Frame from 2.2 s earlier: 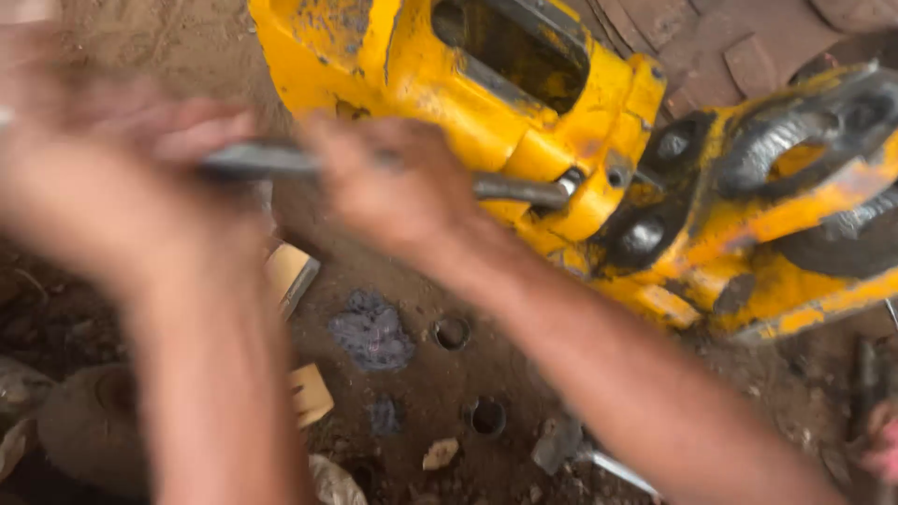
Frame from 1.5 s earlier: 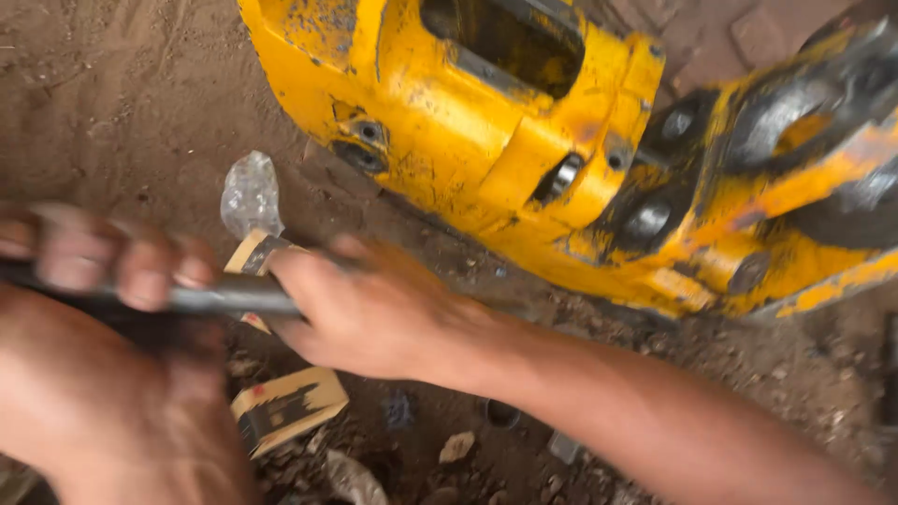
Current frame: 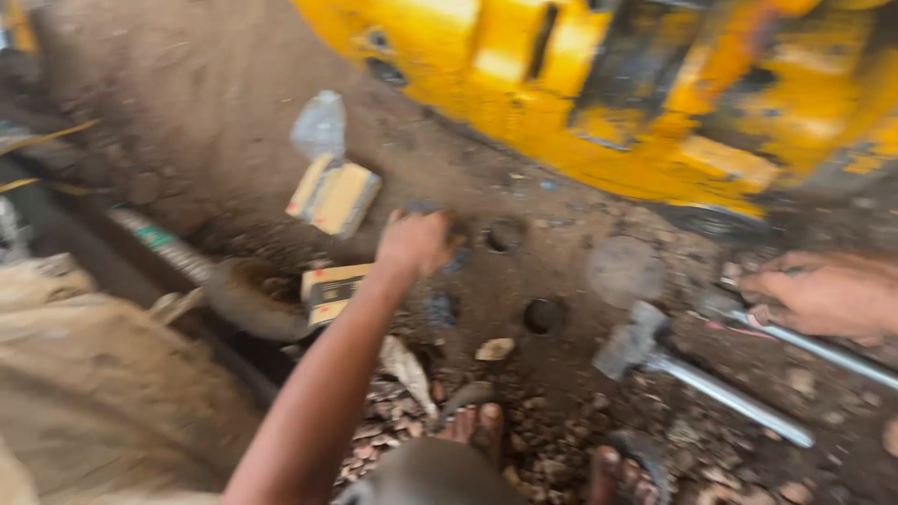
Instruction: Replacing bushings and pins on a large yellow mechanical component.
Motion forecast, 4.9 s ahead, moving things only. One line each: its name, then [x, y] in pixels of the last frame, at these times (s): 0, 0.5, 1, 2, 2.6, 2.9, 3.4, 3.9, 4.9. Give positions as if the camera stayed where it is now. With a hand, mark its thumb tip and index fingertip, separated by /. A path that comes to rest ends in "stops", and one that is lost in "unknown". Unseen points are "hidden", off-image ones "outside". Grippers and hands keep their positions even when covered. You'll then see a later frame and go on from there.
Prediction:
small tan cardboard box: [334, 195] [353, 155] [422, 151] [419, 231] stops
shiny new steel bushing: hidden hidden [431, 167] [589, 78] [556, 101] [575, 68] [573, 43] [566, 29] outside
clear plastic bushing wrapper: hidden hidden [431, 167] [590, 72] [554, 85] [571, 60] [573, 40] [558, 22] outside
left hand: [458, 240]/[446, 226] [369, 181]/[369, 137] [388, 158]/[385, 164] [608, 16]/[574, 70] outside/[516, 9] outside/[537, 27] [550, 6]/[558, 25] outside outside/[523, 15]
right hand: [760, 318]/[758, 289] [630, 312]/[625, 297] [472, 196]/[459, 198] [607, 81]/[635, 44] [608, 86]/[622, 55] [620, 61]/[643, 39] [567, 82]/[568, 34] [645, 33]/[639, 28] outside

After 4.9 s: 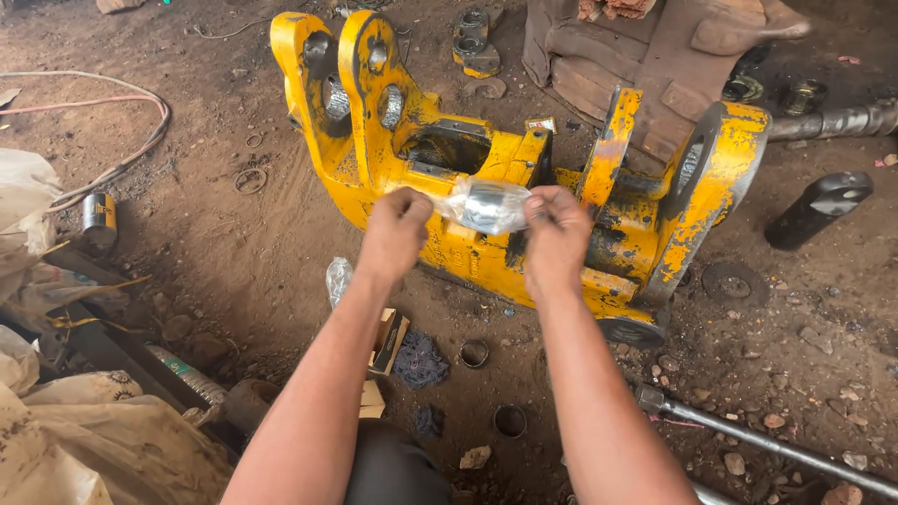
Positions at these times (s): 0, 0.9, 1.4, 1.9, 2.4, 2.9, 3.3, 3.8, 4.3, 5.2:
shiny new steel bushing: [487, 208] [481, 241] [452, 224] [427, 218] [423, 216] [429, 227] [413, 217] [458, 237] [468, 225] [498, 197]
clear plastic bushing wrapper: [481, 206] [494, 248] [467, 222] [438, 216] [436, 217] [438, 222] [427, 220] [462, 238] [353, 203] hidden
left hand: [436, 205]/[442, 216] [478, 196]/[464, 190] [433, 189]/[418, 189] [391, 181]/[391, 190] [376, 185]/[383, 190] [382, 185]/[384, 193] [364, 183]/[367, 195] [439, 195]/[432, 186] [290, 215]/[283, 203] [488, 197]/[485, 205]
right hand: [526, 198]/[524, 197] [529, 237]/[505, 233] [486, 239]/[477, 237] [461, 235]/[464, 217] [457, 247]/[460, 250] [442, 244]/[461, 224] [443, 245]/[448, 245] [467, 238]/[463, 232] [488, 231]/[489, 225] [485, 222]/[495, 211]

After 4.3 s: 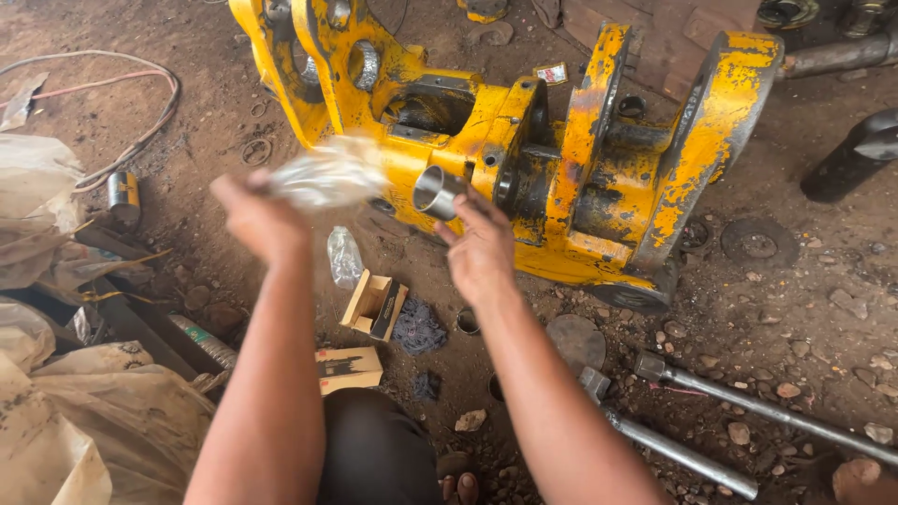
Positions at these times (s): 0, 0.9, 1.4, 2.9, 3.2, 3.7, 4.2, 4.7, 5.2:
shiny new steel bushing: [439, 194] [469, 162] [526, 150] [559, 161] [564, 171] [568, 162] [562, 165] stops
left hand: [262, 192]/[253, 180] [455, 162]/[455, 172] [452, 100]/[444, 110] [504, 63]/[491, 66] [510, 74]/[493, 80] [520, 82]/[498, 83] [516, 88]/[496, 81] [516, 94]/[495, 92] [520, 86]/[499, 86]
right hand: [461, 200]/[463, 193] [457, 190]/[469, 177] [513, 161]/[519, 159] [552, 159]/[556, 148] [553, 174]/[554, 158] [554, 169]/[560, 149] [559, 159]/[556, 153] stops

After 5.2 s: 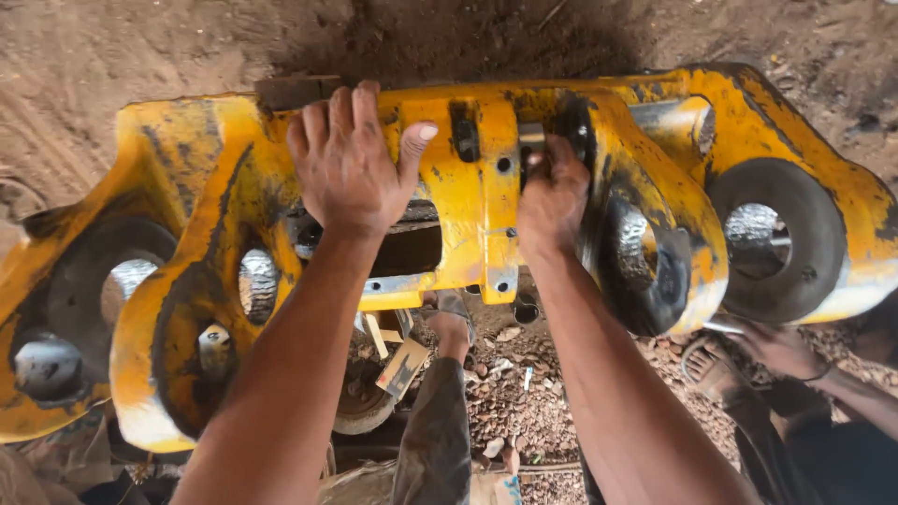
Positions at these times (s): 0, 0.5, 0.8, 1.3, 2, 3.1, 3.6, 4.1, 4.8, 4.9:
shiny new steel bushing: [530, 140] [525, 142] [527, 135] [530, 134] [524, 152] [527, 160] [518, 148] stops
flat round metal plate: hidden hidden hidden hidden hidden hidden [566, 295] [554, 282] [536, 288] [541, 225]
left hand: [433, 120]/[366, 87] [413, 121]/[361, 94] [418, 122]/[359, 101] [418, 126]/[362, 106] [419, 132]/[361, 109] [416, 135]/[368, 112] [413, 114]/[374, 102] [389, 164]/[383, 133] [409, 151]/[351, 114] [413, 154]/[356, 114]
right hand: [539, 155]/[524, 140] [549, 164]/[541, 146] [530, 154]/[519, 136] [527, 155]/[521, 147] [558, 161]/[551, 137] [449, 201]/[537, 145] [489, 362]/[493, 347] [561, 283]/[575, 269] [546, 314]/[572, 278] [550, 258]/[579, 219]

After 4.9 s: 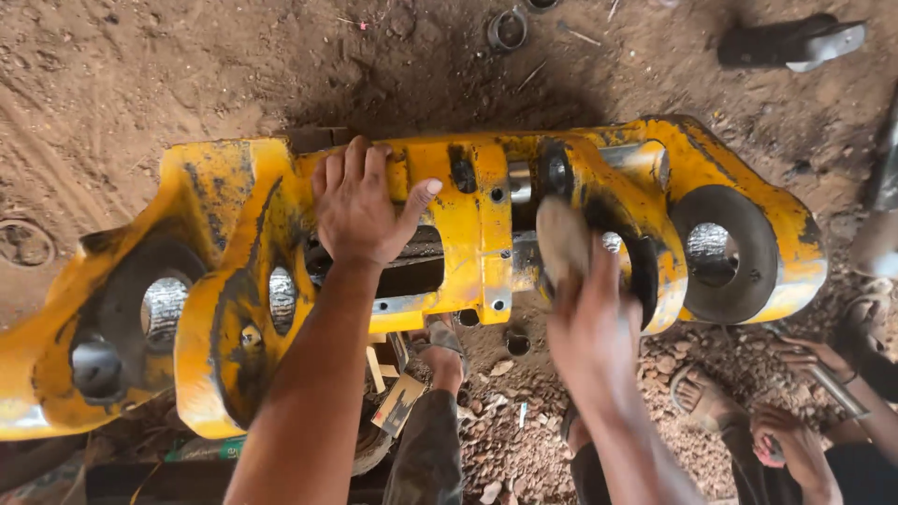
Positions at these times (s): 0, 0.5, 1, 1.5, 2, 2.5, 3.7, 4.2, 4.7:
long steel bar with a thick head: hidden hidden [849, 242] [849, 242] [875, 230] [846, 240] [775, 138] [788, 141] [767, 153]
flat round metal plate: [563, 243] [531, 164] [562, 166] [604, 160] [609, 144] [591, 157] [584, 147] [584, 139] [584, 139]
left hand: [436, 181]/[380, 147] [433, 179]/[377, 151] [586, 150]/[562, 102] [571, 162]/[569, 93] [570, 138]/[569, 91] [558, 146]/[552, 99] [561, 128]/[558, 112] [507, 108]/[482, 96] [523, 109]/[483, 106]
right hand: [572, 275]/[598, 236] [539, 174]/[537, 146] [548, 230]/[569, 194] [723, 267]/[720, 279] [757, 260]/[753, 260] [863, 290]/[832, 289] [803, 161]/[791, 151] [830, 159]/[827, 157] [825, 165]/[811, 173]

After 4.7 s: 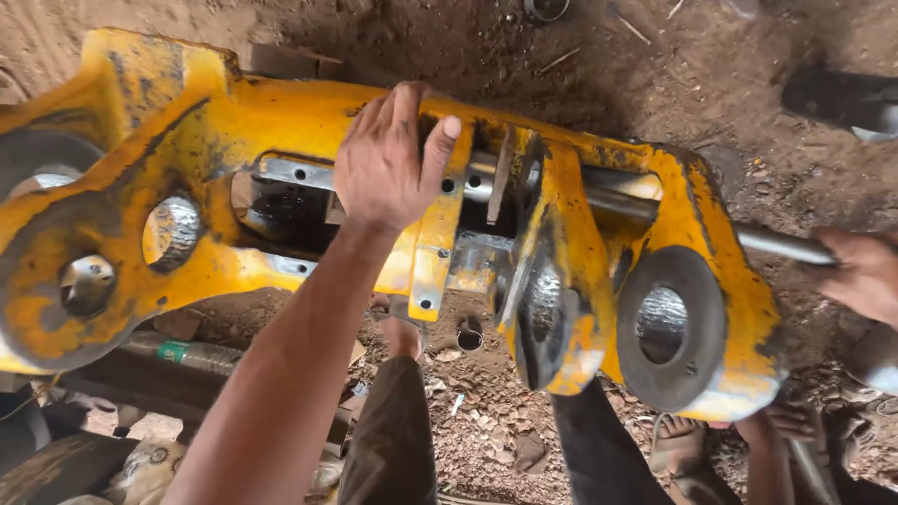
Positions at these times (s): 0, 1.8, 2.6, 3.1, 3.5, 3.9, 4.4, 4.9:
long steel bar with a thick head: [741, 234] [709, 213] [733, 234] [710, 297] [701, 285] [688, 318] [684, 309] [678, 313]
flat round metal plate: [500, 177] [496, 170] [498, 185] [460, 254] stops
left hand: [454, 119]/[425, 97] [522, 120]/[529, 102] [513, 144]/[504, 131] [443, 224]/[410, 174] [462, 208]/[454, 126] [460, 213]/[451, 129] stops
right hand: [809, 257]/[793, 259] [777, 249]/[752, 237] [748, 234]/[723, 225] [703, 288]/[702, 241] [651, 341]/[655, 299] [663, 348]/[685, 307] [712, 333]/[707, 303] [700, 341]/[698, 307]

